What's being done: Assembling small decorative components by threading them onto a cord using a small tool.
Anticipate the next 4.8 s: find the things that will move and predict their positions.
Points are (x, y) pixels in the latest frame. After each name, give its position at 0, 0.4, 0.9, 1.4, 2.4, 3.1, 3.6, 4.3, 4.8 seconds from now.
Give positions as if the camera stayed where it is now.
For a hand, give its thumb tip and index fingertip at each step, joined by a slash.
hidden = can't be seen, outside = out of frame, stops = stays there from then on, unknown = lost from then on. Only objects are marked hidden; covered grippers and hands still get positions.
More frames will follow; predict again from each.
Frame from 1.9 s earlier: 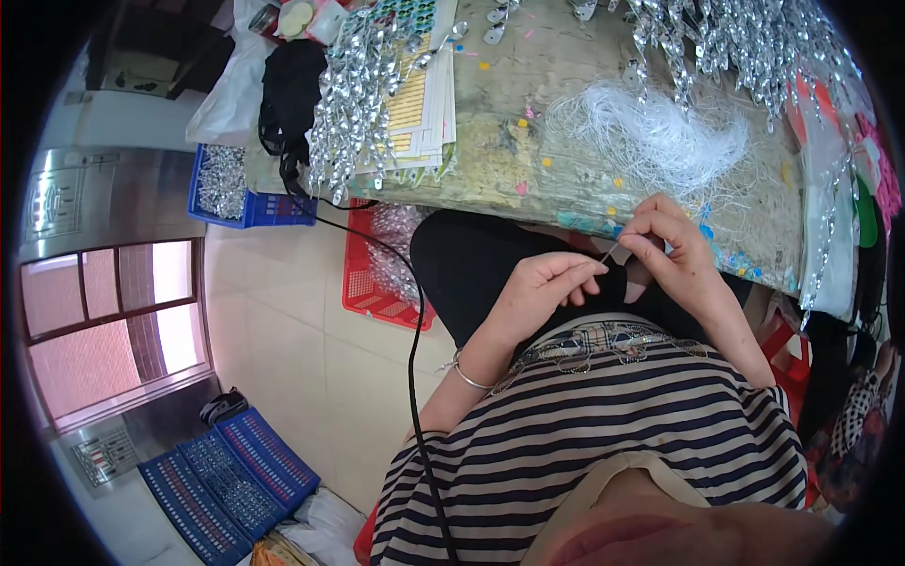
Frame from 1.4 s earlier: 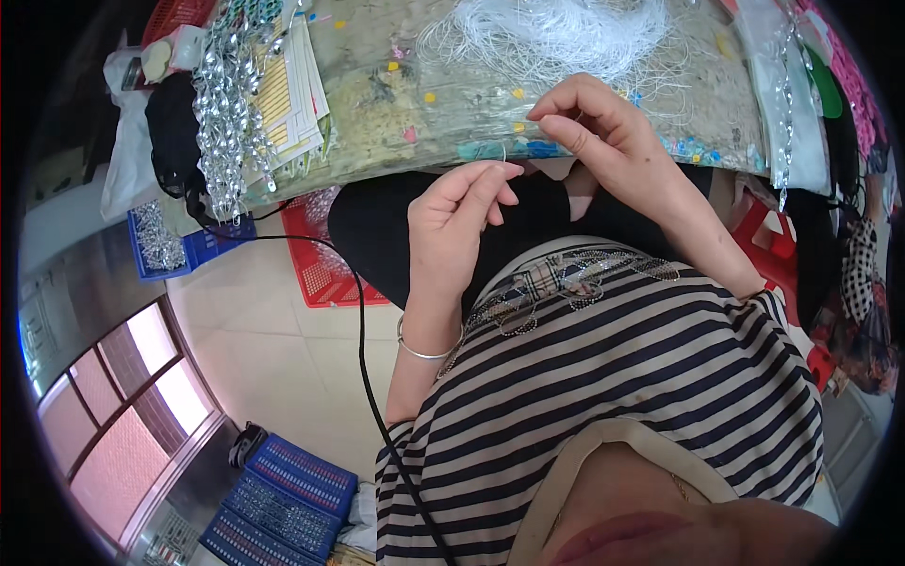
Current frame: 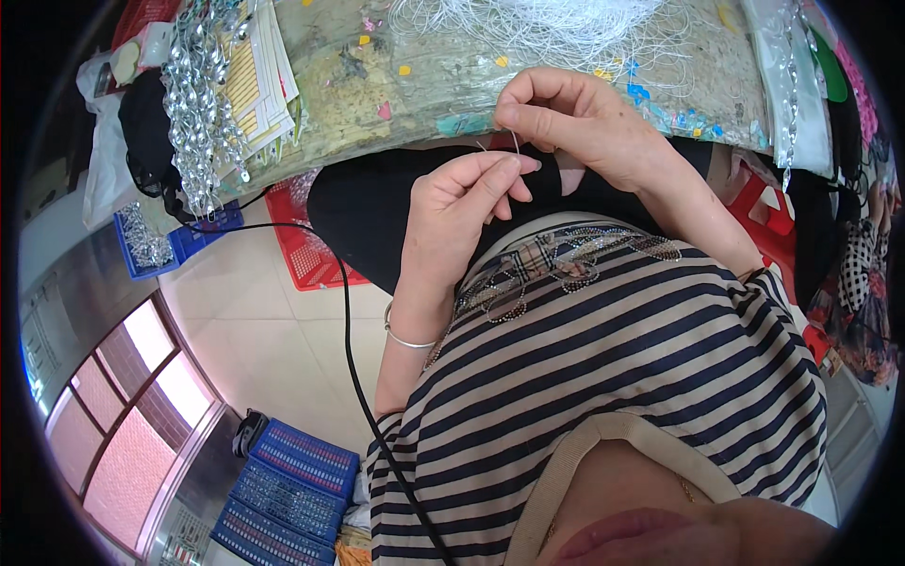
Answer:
short white cord: (515, 141) (514, 154) (508, 159) (514, 163) (503, 134) (510, 146) (508, 132) (480, 137) (489, 137)
left hand: (511, 162)/(530, 163) (514, 165)/(532, 172) (515, 172)/(533, 183) (516, 175)/(534, 186) (496, 154)/(499, 140) (498, 161)/(500, 149) (483, 163)/(485, 154) (475, 154)/(488, 148) (484, 153)/(483, 155)
right hand: (506, 113)/(500, 122) (506, 137)/(502, 141) (505, 145)/(502, 145) (510, 151)/(504, 148) (521, 112)/(504, 123) (522, 132)/(524, 127) (544, 98)/(536, 123) (502, 170)/(498, 159) (512, 142)/(518, 142)

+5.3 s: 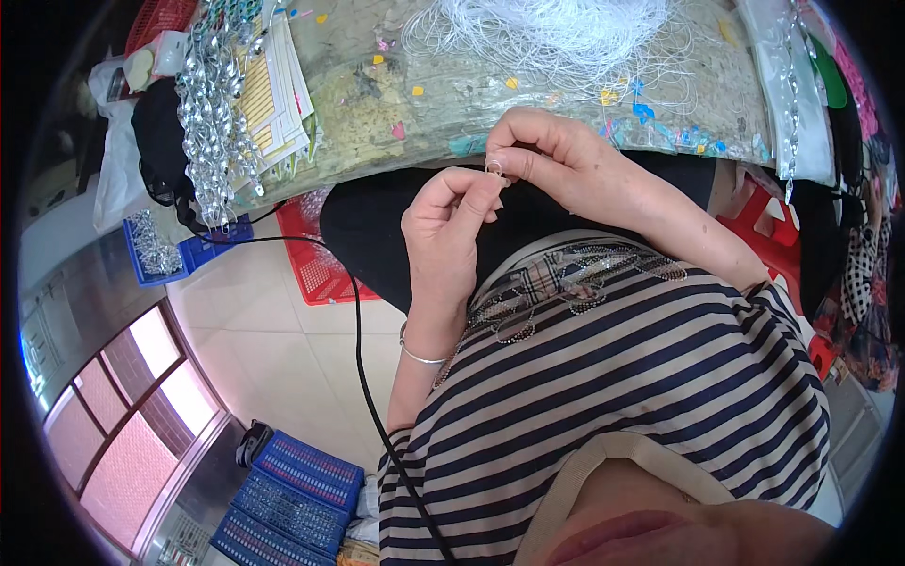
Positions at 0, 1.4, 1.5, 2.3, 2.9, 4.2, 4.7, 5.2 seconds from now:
silver twisted ornament strand: hidden hidden hidden hidden hidden (497, 201) (299, 63) (194, 52)
short white cord: (493, 167) (496, 158) (496, 159) (499, 168) hidden (552, 132) hidden hidden
left hand: (488, 181)/(497, 181) (495, 177)/(497, 166) (493, 177)/(497, 167) (501, 181)/(502, 173) (503, 178)/(503, 166) (479, 259)/(484, 238) (324, 174)/(326, 167) (208, 122)/(194, 115)
right hand: (497, 160)/(504, 164) (513, 166)/(518, 158) (512, 168)/(517, 160) (515, 162)/(510, 163) (518, 158)/(506, 159) (617, 16)/(615, 32) (576, 44)/(558, 35) (563, 94)/(551, 91)

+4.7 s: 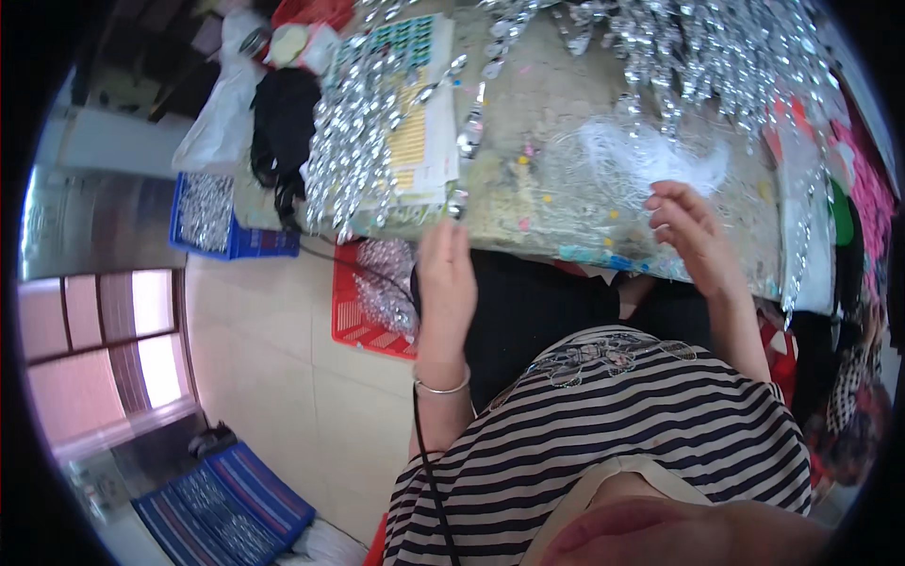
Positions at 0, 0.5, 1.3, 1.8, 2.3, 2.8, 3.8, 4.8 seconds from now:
silver twisted ornament strand: (471, 134) (367, 66) hidden hidden hidden hidden hidden hidden
silver twisted ornament strand: hidden hidden (622, 19) (611, 32) (693, 126) (537, 174) (591, 260) (586, 230)
left hand: (461, 233)/(460, 228) (358, 137)/(345, 122) (460, 217)/(457, 199) (522, 206)/(520, 189) (531, 195)/(515, 159) (558, 172)/(538, 131) (589, 278)/(595, 261) (593, 251)/(585, 213)
right hand: (671, 201)/(659, 190) (651, 232)/(641, 227) (616, 90)/(605, 83) (628, 73)/(618, 62) (662, 57)/(654, 47) (557, 305)/(544, 301) (679, 247)/(678, 239) (626, 226)/(614, 223)

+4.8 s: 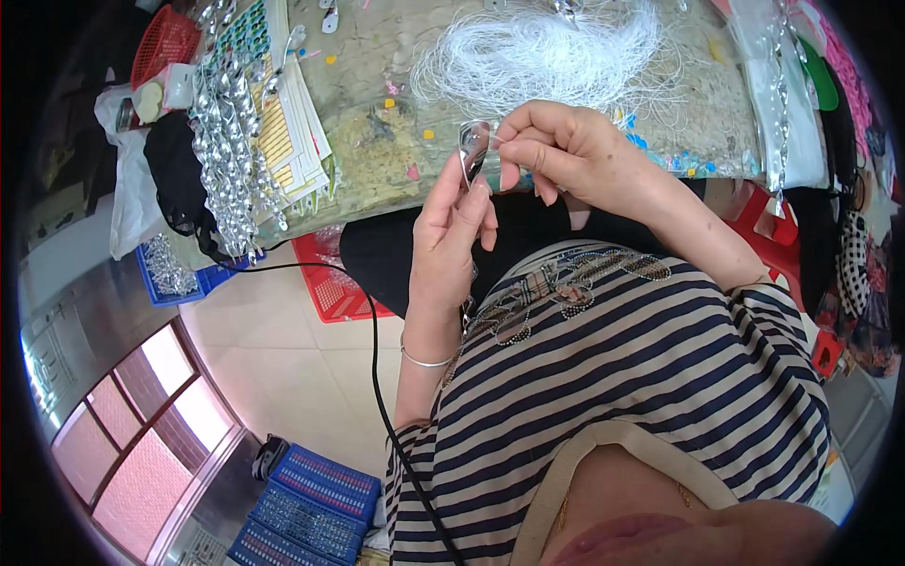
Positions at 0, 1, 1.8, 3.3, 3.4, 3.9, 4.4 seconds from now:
silver twisted ornament strand: (471, 163) (472, 167) (487, 183) hidden hidden hidden (485, 253)
short white cord: (492, 139) (493, 144) (521, 172) (510, 206) (511, 204) (502, 186) (508, 182)
left hand: (484, 187)/(469, 141) (489, 199)/(466, 149) (498, 213)/(483, 154) (460, 254)/(464, 238) (468, 249)/(472, 233) (492, 202)/(502, 193) (497, 204)/(510, 195)
right hand: (511, 148)/(500, 145) (509, 148)/(514, 156) (506, 172)/(507, 157) (589, 134)/(591, 132) (586, 129)/(587, 129) (514, 173)/(513, 169) (517, 157)/(513, 158)

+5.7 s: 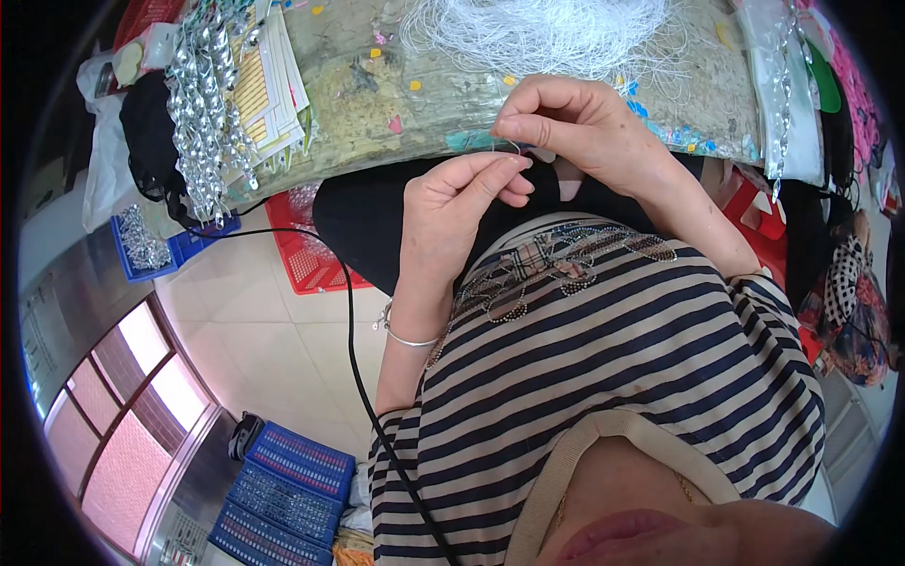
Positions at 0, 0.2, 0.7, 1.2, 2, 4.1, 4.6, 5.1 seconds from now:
short white cord: (513, 146) (510, 157) (499, 140) (503, 132) (521, 143) (488, 144) (483, 145) hidden
left hand: (507, 163)/(518, 160) (509, 168)/(520, 161) (502, 161)/(512, 152) (489, 153)/(493, 139) (501, 162)/(499, 149) (493, 160)/(496, 155) (487, 162)/(484, 154) (483, 159)/(482, 147)
right hand: (510, 125)/(500, 129) (508, 144)/(506, 145) (505, 126)/(499, 126) (521, 107)/(507, 119) (543, 123)/(545, 121) (504, 134)/(493, 133) (511, 150)/(507, 139) (502, 146)/(500, 140)

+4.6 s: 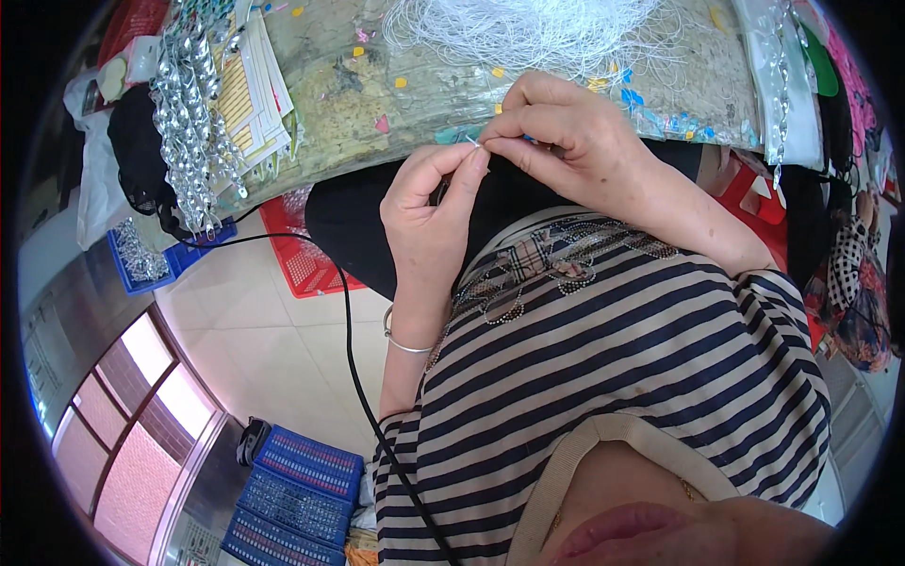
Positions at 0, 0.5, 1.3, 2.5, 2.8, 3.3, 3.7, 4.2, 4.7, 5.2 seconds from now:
silver twisted ornament strand: hidden hidden hidden hidden hidden (496, 214) (436, 192) (189, 92) (171, 83) hidden
short white cord: (474, 141) hidden hidden hidden (507, 146) (537, 143) hidden hidden hidden hidden
left hand: (479, 159)/(475, 151) (474, 156)/(473, 144) (466, 158)/(468, 147) (481, 160)/(485, 151) (479, 177)/(485, 167) (504, 229)/(513, 185) (423, 231)/(423, 220) (207, 137)/(216, 134) (166, 136)/(165, 137) (252, 122)/(223, 111)
right hand: (502, 146)/(498, 135) (493, 142)/(491, 135) (487, 149)/(479, 146) (487, 132)/(487, 142) (529, 66)/(535, 82) outside/(588, 14) outside (566, 62)/(541, 62) (564, 89)/(542, 89) outside

